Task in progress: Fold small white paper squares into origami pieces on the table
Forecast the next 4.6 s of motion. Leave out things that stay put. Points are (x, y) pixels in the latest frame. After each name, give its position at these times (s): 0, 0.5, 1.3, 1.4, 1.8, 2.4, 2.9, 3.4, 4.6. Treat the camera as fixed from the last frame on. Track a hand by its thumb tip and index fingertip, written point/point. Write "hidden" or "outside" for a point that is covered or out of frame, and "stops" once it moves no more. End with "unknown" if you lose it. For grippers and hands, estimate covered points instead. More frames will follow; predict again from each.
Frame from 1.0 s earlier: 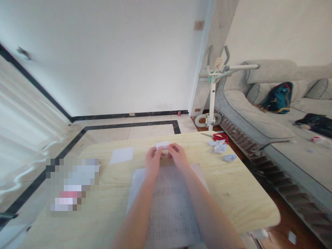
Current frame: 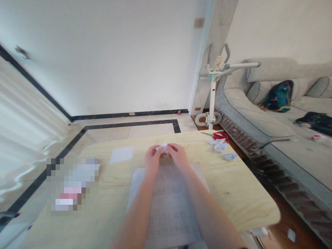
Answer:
small folded white paper: (163, 148) (165, 148) (164, 148) (164, 148) (163, 148) (162, 151) (162, 153) (164, 155) (167, 155)

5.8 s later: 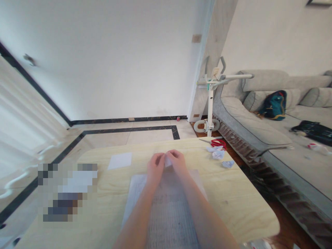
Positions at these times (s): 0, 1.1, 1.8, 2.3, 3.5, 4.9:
flat white paper square: (79, 181) (79, 181) (79, 181) (79, 181) (79, 181) (87, 168)
left hand: (164, 156)/(165, 155) (162, 155)/(162, 156) (162, 156)/(163, 155) (163, 156)/(161, 152) (161, 156)/(160, 147) (79, 166)/(79, 165)

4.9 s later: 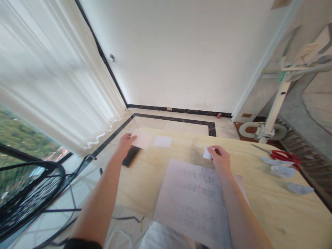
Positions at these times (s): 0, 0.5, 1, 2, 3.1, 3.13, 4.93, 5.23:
flat white paper square: (141, 140) (159, 149) (159, 149) (159, 149) (160, 150) (161, 150) (153, 144) (134, 139)
left hand: (137, 137)/(136, 136) (143, 146)/(138, 138) (139, 148)/(133, 141) (138, 139)/(137, 139) (159, 150)/(153, 145) (159, 150)/(153, 145) (151, 142)/(149, 138) (134, 140)/(134, 136)

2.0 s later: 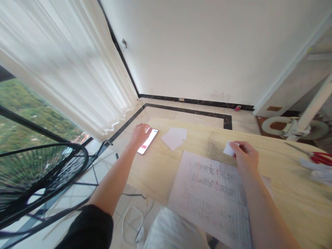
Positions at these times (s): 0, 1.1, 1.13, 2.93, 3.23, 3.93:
flat white paper square: (172, 140) (174, 141) (174, 141) (167, 135) (149, 128) hidden
left hand: (152, 128)/(151, 128) (172, 141)/(166, 136) (172, 141)/(166, 136) (165, 132)/(163, 128) (148, 129)/(148, 125) unknown

